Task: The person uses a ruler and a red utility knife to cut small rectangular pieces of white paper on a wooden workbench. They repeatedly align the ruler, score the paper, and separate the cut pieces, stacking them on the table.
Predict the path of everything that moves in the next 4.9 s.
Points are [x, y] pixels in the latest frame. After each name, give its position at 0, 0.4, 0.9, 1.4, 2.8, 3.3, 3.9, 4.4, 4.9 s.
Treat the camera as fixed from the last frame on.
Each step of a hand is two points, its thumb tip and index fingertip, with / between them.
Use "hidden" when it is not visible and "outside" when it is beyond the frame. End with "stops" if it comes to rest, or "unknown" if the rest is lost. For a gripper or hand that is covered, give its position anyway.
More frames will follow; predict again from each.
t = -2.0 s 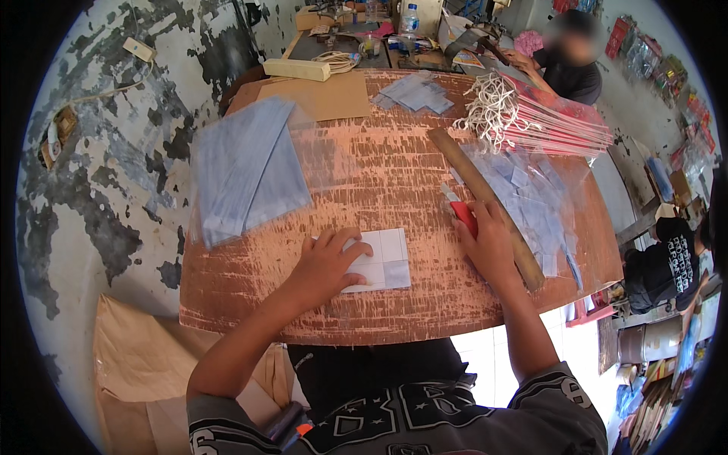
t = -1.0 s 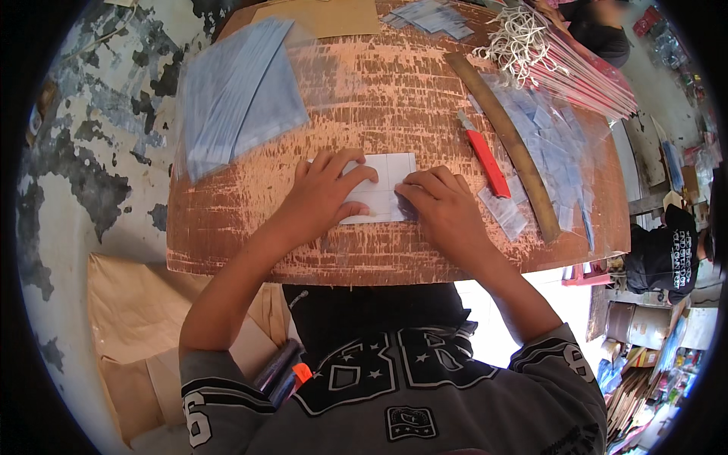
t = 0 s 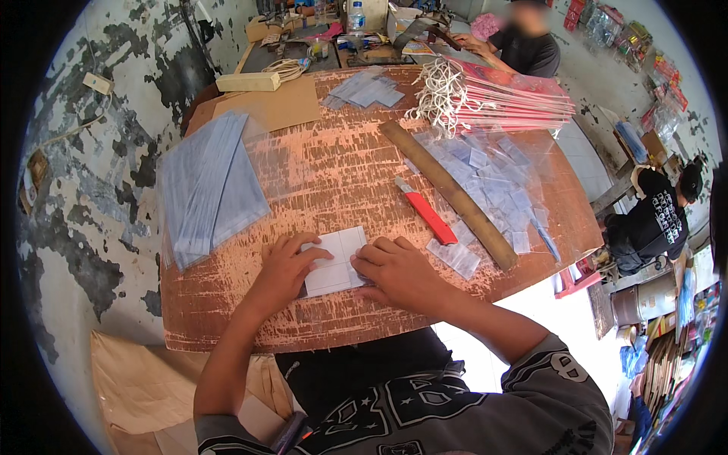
white paper template with clear plastic sheets: [328, 263] [328, 263] [320, 264] [322, 264] [321, 269] [327, 260] [330, 261] [327, 274] [326, 282]
left hand: [315, 272]/[327, 260] [308, 262]/[309, 230] [314, 265]/[299, 241] [312, 265]/[298, 241] [301, 252]/[296, 256] [305, 248]/[300, 254] [303, 251]/[301, 257] [299, 264]/[309, 265] [311, 269]/[321, 269]
right hand: [361, 294]/[359, 267] [366, 291]/[360, 264] [370, 288]/[360, 264] [371, 291]/[359, 264] [363, 287]/[360, 261] [356, 235]/[354, 245] [353, 249]/[352, 243] [350, 259]/[346, 253] [347, 264]/[343, 255]

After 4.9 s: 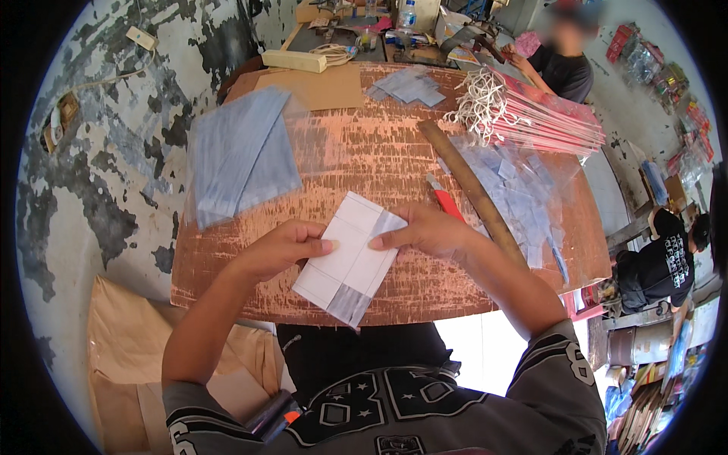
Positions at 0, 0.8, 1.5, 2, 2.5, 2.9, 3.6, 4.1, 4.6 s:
white paper template with clear plastic sheets: [349, 258] [345, 233] stops
red utility knife: [448, 205] [447, 202] [380, 251] [380, 240] [378, 240] [378, 240] [379, 242] [384, 236] [394, 237]
left hand: [334, 245]/[343, 248] [328, 225]/[335, 228] [332, 229]/[336, 227] [331, 233]/[323, 238] [317, 257]/[311, 247] stops
right hand: [371, 246]/[366, 238] [447, 212]/[456, 196] [378, 262]/[373, 249] [376, 254]/[379, 250] [374, 254]/[379, 250] [371, 255]/[376, 251] [375, 255]/[376, 248] [376, 250]/[375, 241] [383, 252]/[381, 244]

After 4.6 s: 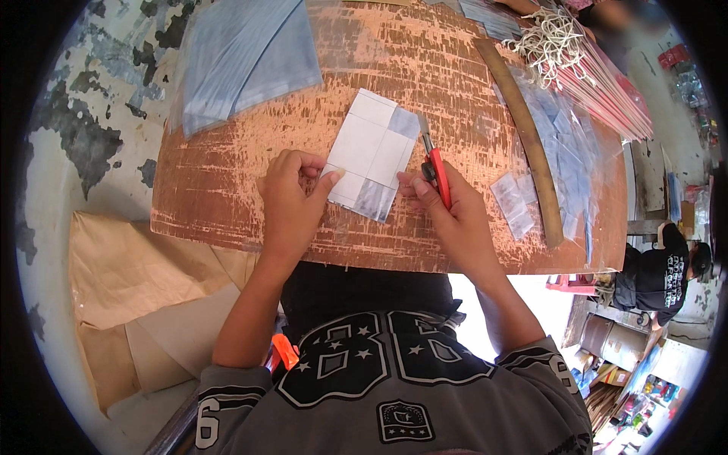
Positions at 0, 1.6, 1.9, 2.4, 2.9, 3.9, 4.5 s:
red utility knife: [437, 167] [444, 166] [446, 168] [439, 119] [450, 117] [459, 130] [459, 130]
left hand: [335, 176]/[322, 169] [335, 207]/[345, 194] [332, 206]/[345, 194] [333, 207]/[346, 193] [334, 210]/[349, 194] [326, 196]/[318, 192] [325, 194]/[318, 195]
right hand: [417, 182]/[414, 171] [424, 181]/[417, 173] [426, 180]/[419, 173] [433, 131]/[446, 126] [436, 129]/[440, 106] [353, 199]/[356, 160] [355, 195]/[356, 160]

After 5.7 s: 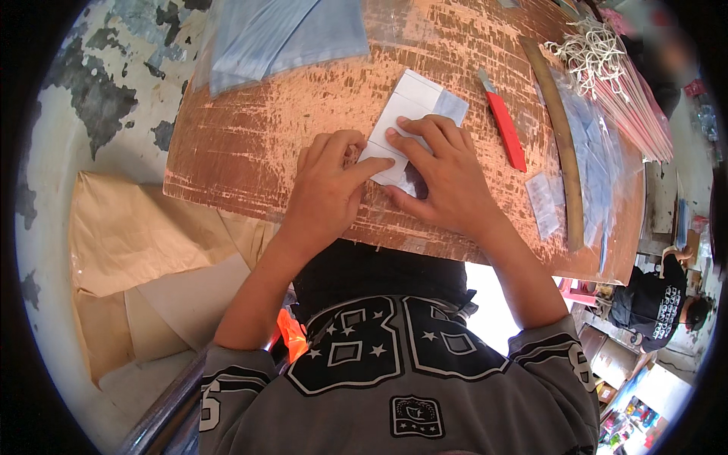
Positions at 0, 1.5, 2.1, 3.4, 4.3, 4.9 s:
red utility knife: [504, 123] [500, 118] [517, 170] [462, 190] stops
left hand: [362, 181]/[381, 161] [377, 179]/[425, 154] [383, 180]/[432, 158] stops
right hand: [392, 188]/[396, 135] [483, 151]/[496, 115] [517, 188]/[513, 147] [489, 215]/[452, 181] [489, 208]/[449, 179] [488, 205]/[445, 175]

